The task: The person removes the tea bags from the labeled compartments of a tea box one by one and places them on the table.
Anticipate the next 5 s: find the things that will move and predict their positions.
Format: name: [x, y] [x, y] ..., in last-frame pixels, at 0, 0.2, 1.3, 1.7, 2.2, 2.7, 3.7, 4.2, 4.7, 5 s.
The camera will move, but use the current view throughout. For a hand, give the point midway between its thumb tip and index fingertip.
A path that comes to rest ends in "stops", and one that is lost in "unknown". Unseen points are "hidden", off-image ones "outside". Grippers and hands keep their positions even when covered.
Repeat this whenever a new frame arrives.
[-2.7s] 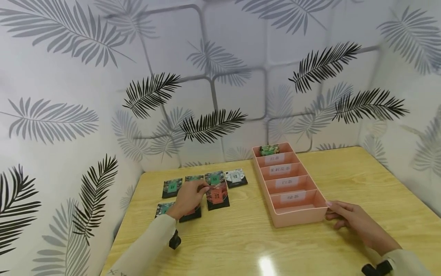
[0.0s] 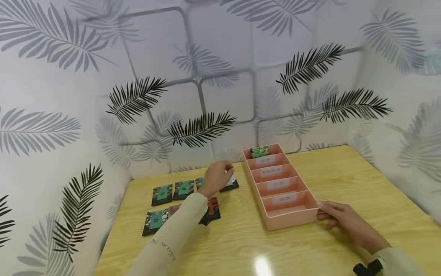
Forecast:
green and black tea bag: [260, 153] [260, 153] [260, 153] [261, 153] [261, 153] [260, 153] [253, 151] [243, 158] [238, 166] [234, 174]
left hand: [235, 167] [239, 163] [255, 150] [254, 152] [255, 154] [254, 149] [245, 144] [235, 150] [229, 158] [226, 166]

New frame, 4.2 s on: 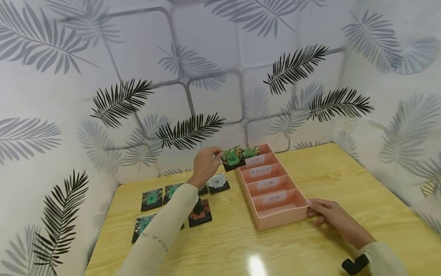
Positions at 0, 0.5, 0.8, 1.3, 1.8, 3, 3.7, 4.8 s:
green and black tea bag: [233, 159] [228, 167] [225, 176] [224, 192] [225, 200] [228, 206] stops
left hand: [225, 151] [219, 160] [216, 167] [216, 182] [216, 187] [216, 191] [219, 178] [243, 151]

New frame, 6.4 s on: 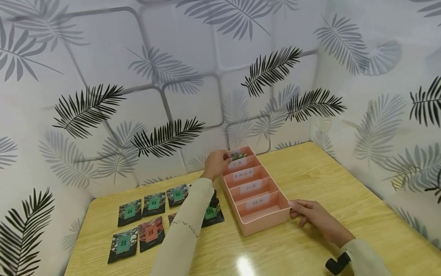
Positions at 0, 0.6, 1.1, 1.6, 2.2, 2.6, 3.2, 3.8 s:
green and black tea bag: [237, 156] [232, 155] [224, 153] [222, 158] [215, 167] [211, 171] [208, 190] [216, 223]
left hand: [232, 157] [224, 150] [216, 148] [213, 153] [204, 161] [200, 165] [197, 181] [205, 209]

